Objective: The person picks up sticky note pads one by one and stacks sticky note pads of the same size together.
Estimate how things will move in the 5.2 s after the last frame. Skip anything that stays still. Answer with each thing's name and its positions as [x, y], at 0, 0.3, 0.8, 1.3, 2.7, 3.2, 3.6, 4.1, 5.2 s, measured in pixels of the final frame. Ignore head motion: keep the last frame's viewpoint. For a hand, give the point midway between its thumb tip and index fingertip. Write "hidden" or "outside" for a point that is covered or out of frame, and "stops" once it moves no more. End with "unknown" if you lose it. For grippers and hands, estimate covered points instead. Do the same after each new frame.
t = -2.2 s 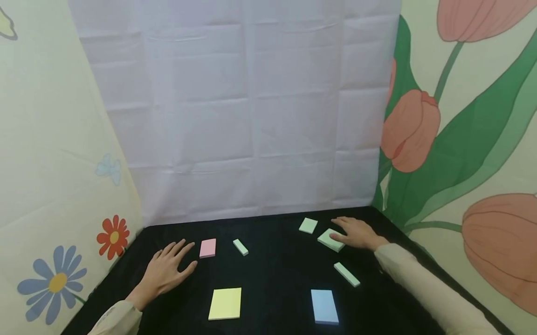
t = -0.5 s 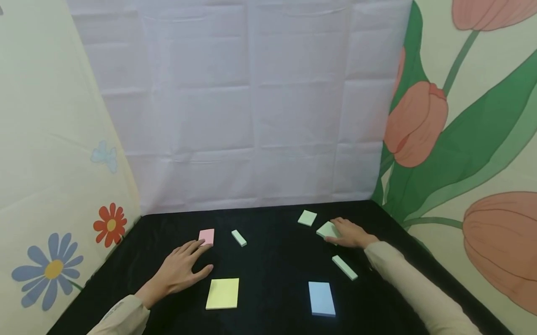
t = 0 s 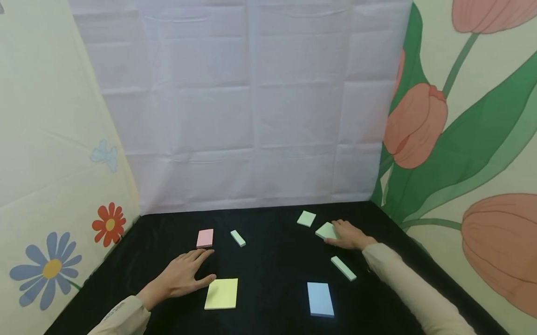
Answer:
yellow square sticky note pad: [222, 293] [222, 293] [222, 293] [222, 293] [222, 293] [221, 293] [221, 293] [223, 289] [230, 269]
left hand: [225, 263] [226, 267] [230, 274] [233, 281] [237, 293] [237, 294] [237, 294] [238, 290] [244, 272]

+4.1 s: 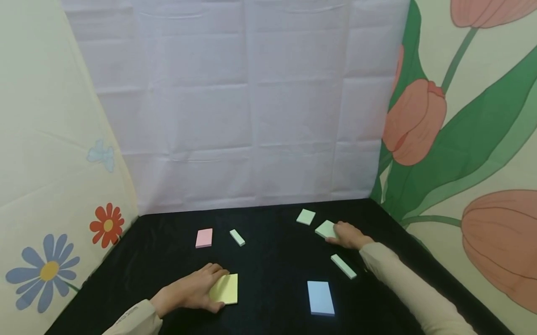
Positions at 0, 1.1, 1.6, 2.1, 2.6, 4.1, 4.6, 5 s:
yellow square sticky note pad: [222, 288] [230, 269] stops
left hand: [238, 290] [243, 272] [246, 272] [244, 272] [235, 270] [234, 273] stops

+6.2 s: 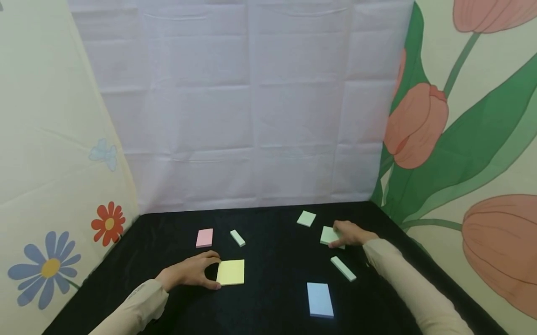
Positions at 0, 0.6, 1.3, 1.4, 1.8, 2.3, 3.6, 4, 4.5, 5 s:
large green square sticky note pad: [332, 236] [332, 237] [331, 236] [330, 236] [328, 235] [325, 236] [314, 239] [309, 240] [301, 244] [294, 245]
right hand: [344, 240] [342, 238] [341, 237] [341, 237] [338, 237] [335, 237] [323, 241] [318, 242] [310, 244] [303, 244]

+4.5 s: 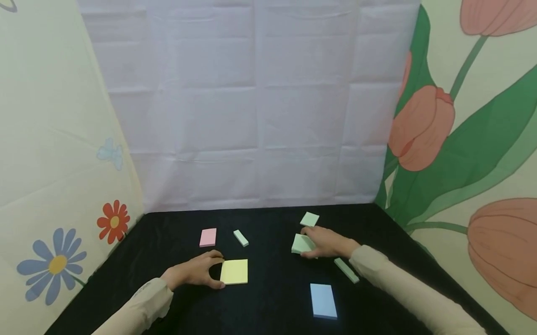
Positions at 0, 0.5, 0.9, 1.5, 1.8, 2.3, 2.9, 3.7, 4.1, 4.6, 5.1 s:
large green square sticky note pad: [305, 245] [297, 246] [291, 248] [278, 250] [271, 250] [261, 255] [253, 258] [240, 268] [236, 269] stops
right hand: [313, 245] [306, 245] [299, 247] [285, 249] [278, 250] [269, 255] [259, 261] [246, 271] [243, 270] [240, 272] [239, 273]

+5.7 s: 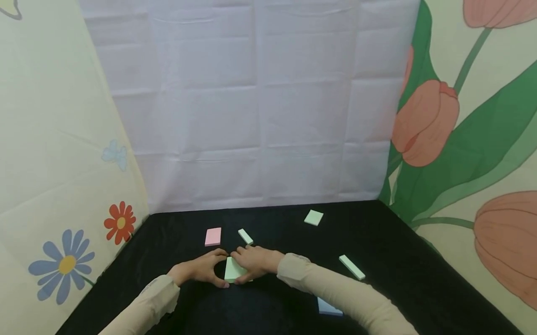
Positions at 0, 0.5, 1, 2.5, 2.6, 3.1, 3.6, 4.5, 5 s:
left hand: [239, 273] [239, 273] [240, 272] [242, 268] [243, 266] [245, 261] [247, 259] [253, 249] [257, 247]
right hand: [244, 271] [244, 271] [245, 268] [281, 266] [282, 265] [290, 265] [303, 265] [326, 265] [335, 269]

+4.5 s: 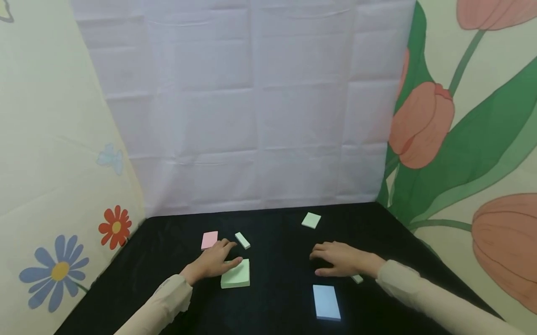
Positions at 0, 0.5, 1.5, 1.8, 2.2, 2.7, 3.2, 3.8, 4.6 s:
left hand: [250, 253] [254, 250] [254, 240] stops
right hand: [324, 268] [333, 272] [351, 277] [353, 277] [355, 280] [357, 277] stops

